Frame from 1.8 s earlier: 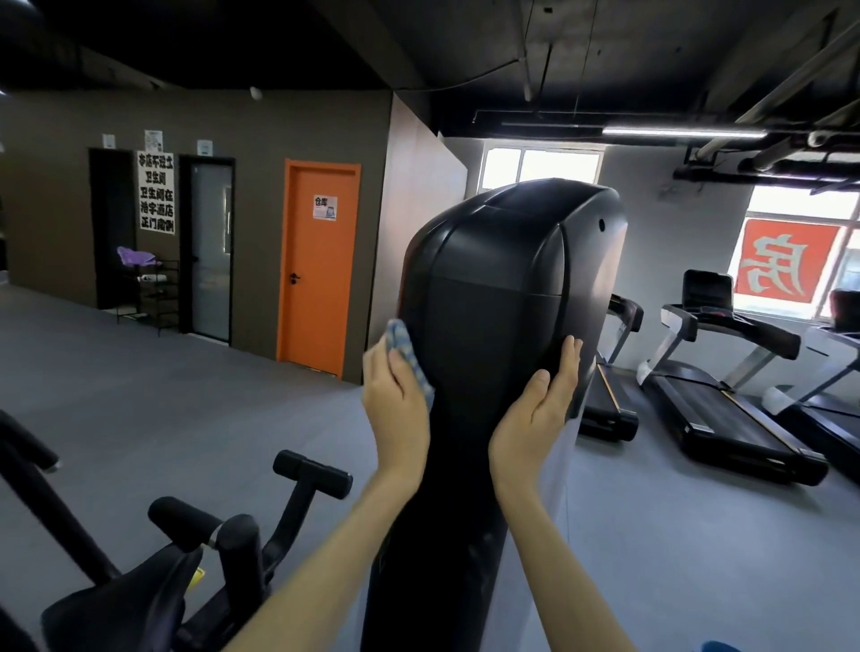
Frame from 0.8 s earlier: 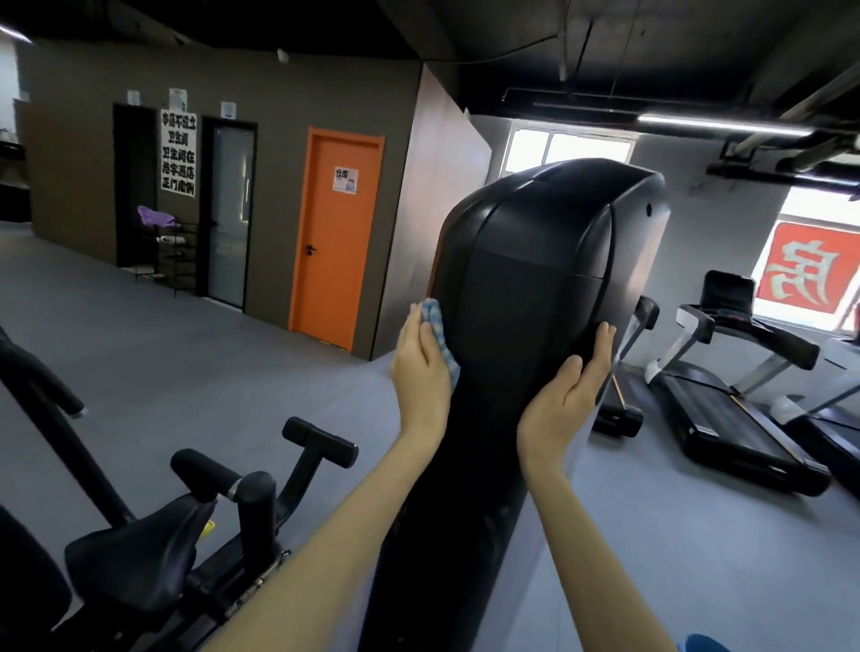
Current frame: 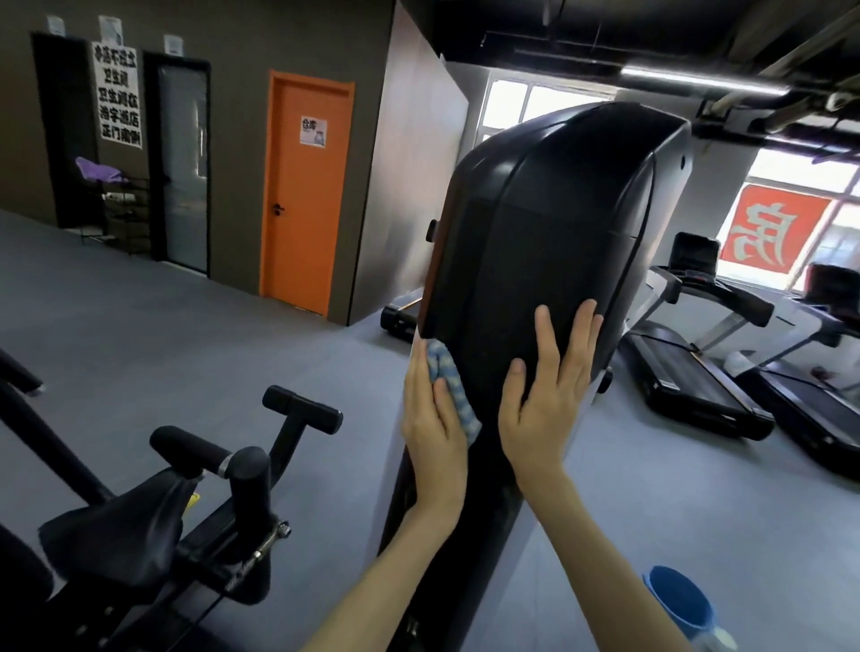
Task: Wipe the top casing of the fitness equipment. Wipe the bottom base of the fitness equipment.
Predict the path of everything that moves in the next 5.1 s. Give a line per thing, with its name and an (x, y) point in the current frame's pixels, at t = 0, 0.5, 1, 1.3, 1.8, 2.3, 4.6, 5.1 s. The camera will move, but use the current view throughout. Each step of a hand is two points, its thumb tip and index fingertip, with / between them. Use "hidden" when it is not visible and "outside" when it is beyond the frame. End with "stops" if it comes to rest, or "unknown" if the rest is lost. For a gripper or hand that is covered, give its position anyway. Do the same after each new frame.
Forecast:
blue checkered cleaning cloth: (451, 387) (448, 396) (409, 515) (439, 432) (475, 351) (481, 336) hidden hidden
left hand: (441, 378)/(422, 338) (446, 389)/(416, 355) (397, 501)/(385, 475) (440, 433)/(407, 395) (478, 349)/(442, 298) (452, 369)/(473, 284) (453, 407)/(433, 344) (452, 408)/(434, 346)
right hand: (523, 353)/(545, 307) (524, 355)/(544, 309) (525, 355)/(545, 312) (521, 356)/(542, 314) (538, 363)/(544, 316) (472, 348)/(492, 296) unknown

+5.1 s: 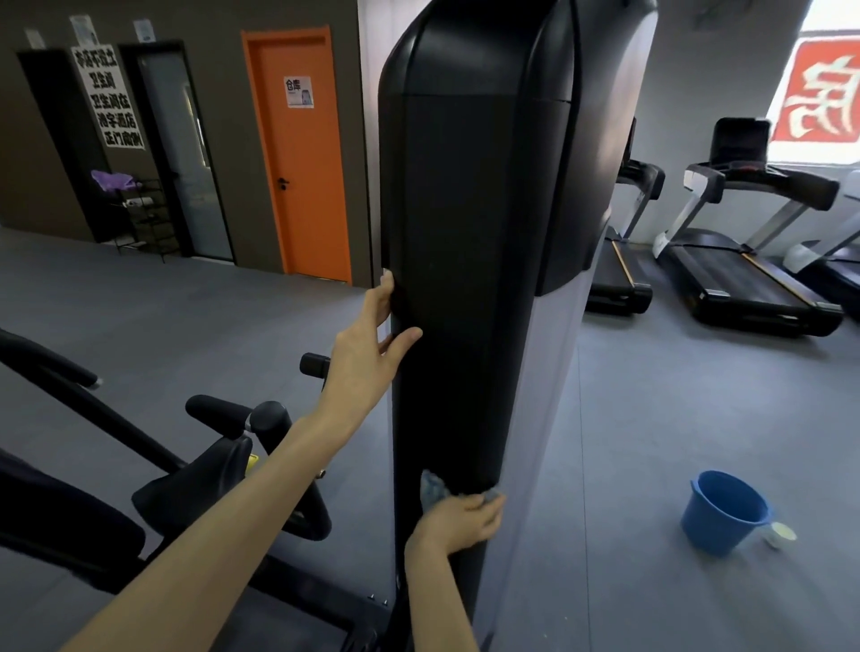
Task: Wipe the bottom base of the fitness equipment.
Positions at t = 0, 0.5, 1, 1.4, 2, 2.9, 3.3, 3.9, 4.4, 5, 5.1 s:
blue checkered cleaning cloth: hidden (463, 428) (417, 391) (422, 455) (450, 505) (444, 530) (479, 554) (475, 491) (479, 500) (457, 598) (452, 607)
left hand: (415, 328)/(389, 271) (386, 351)/(390, 300) (342, 418)/(381, 369) (352, 424)/(388, 370) (381, 434)/(388, 372) (417, 434)/(386, 369) (417, 434)/(386, 371) (413, 458)/(401, 425) (460, 601)/(459, 549) outside/(412, 638) outside/(413, 639)

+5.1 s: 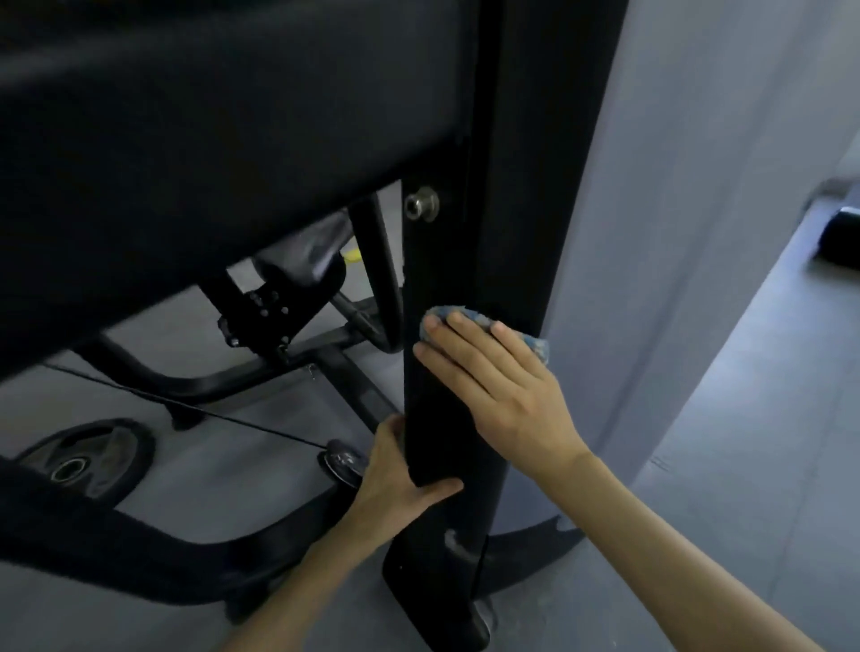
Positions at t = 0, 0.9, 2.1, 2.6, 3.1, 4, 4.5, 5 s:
blue checkered cleaning cloth: (481, 329) (428, 241) hidden hidden (418, 473) (406, 314) (394, 269) (408, 362)
left hand: (467, 481)/(415, 408) (463, 463)/(409, 403) (388, 471)/(410, 446) (389, 491)/(407, 465) (347, 510)/(370, 474) (392, 446)/(415, 412) (401, 449)/(413, 404) (405, 448)/(413, 391)
right hand: (466, 355)/(429, 324) (387, 301)/(418, 283) (382, 325)/(398, 314) (403, 375)/(414, 375) (395, 501)/(393, 470) (429, 315)/(399, 304) (406, 277)/(392, 258) (437, 370)/(405, 361)

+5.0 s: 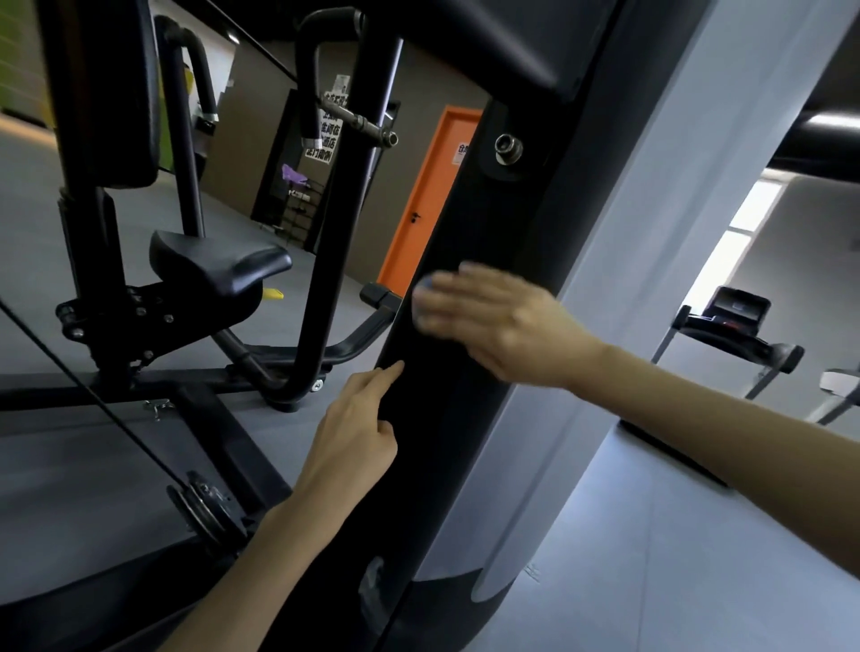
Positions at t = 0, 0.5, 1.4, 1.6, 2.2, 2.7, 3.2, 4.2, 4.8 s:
blue checkered cleaning cloth: (430, 298) (446, 327) (354, 578) (396, 478) (374, 488) (347, 497) outside outside outside
left hand: (373, 419)/(401, 353) (360, 433)/(398, 365) (267, 582)/(323, 490) (272, 571)/(322, 498) (274, 579)/(319, 506) (238, 637)/(288, 570) outside outside outside
right hand: (460, 310)/(425, 299) (467, 346)/(438, 327) (363, 596)/(325, 585) (391, 497)/(364, 473) (374, 514)/(351, 475) (370, 529)/(338, 493) outside outside outside

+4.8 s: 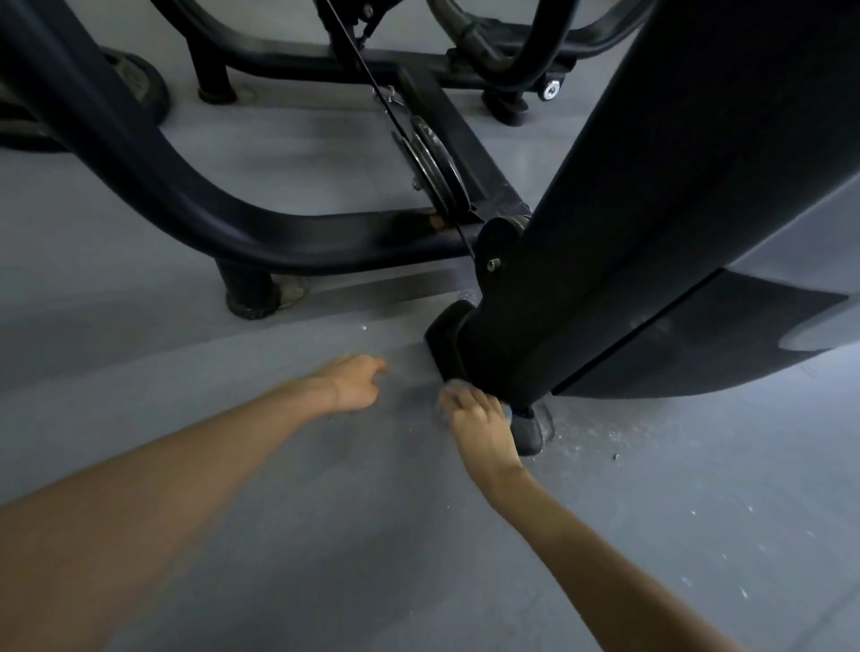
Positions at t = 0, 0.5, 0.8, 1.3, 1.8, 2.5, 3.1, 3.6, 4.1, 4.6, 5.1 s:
blue checkered cleaning cloth: (470, 399) (491, 433) (526, 436) (504, 354) (504, 350) (513, 367) (575, 365) (616, 310) (590, 358) (678, 371) (626, 375)
left hand: (367, 386)/(386, 368) (464, 339)/(489, 301) (489, 318)/(519, 267) (484, 294)/(510, 269) (434, 252)/(452, 233) (500, 306)/(533, 254) (498, 323)/(536, 251) (490, 361)/(534, 262) (498, 361)/(531, 262) (601, 386)/(582, 284) (595, 397)/(563, 296)
right hand: (456, 435)/(449, 414) (520, 480)/(486, 438) (536, 501)/(525, 434) (516, 387)/(484, 358) (477, 380)/(455, 339) (520, 393)/(487, 380) (591, 374)/(540, 366) (629, 339)/(573, 313) (613, 371)/(566, 366) (707, 377)/(658, 380) (660, 396)/(619, 399)

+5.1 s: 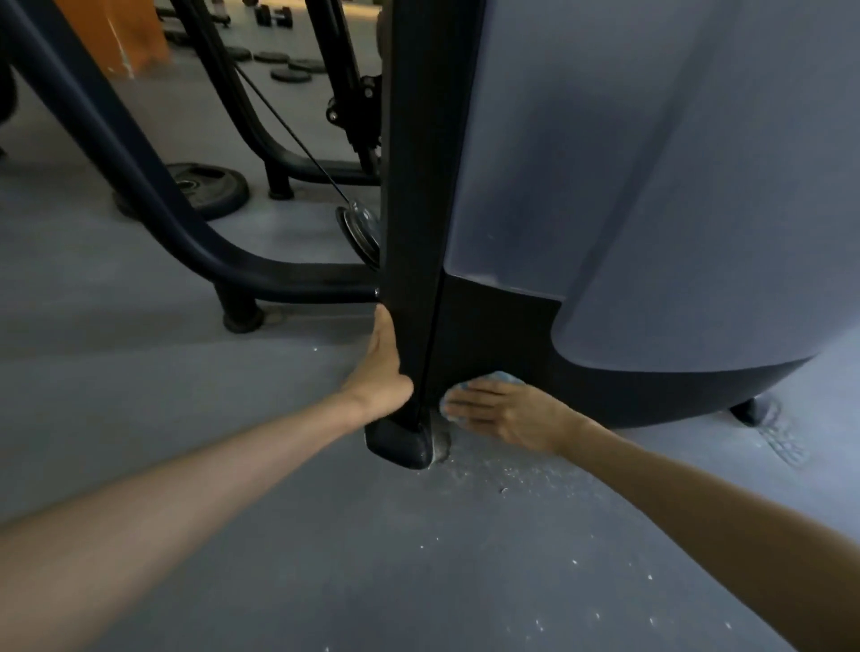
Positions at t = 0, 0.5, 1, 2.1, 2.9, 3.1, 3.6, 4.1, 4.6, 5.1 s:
blue checkered cleaning cloth: (481, 391) (452, 366) (428, 384) (509, 364) (612, 411) (534, 379) (586, 393) (724, 398) (819, 364) outside
left hand: (404, 382)/(381, 301) (361, 373)/(384, 301) (335, 362)/(359, 310) (432, 393)/(422, 329) (506, 442)/(496, 352) (505, 442)/(497, 347) (548, 453)/(548, 360) (623, 482)/(663, 405) (671, 453)/(726, 394) (677, 457)/(716, 396)
right hand: (513, 415)/(473, 411) (483, 388)/(431, 374) (446, 410)/(404, 403) (536, 374)/(484, 373) (651, 426)/(613, 430) (559, 402)/(521, 401) (598, 406)/(562, 400) (740, 436)/(723, 390) (823, 380)/(838, 349) outside

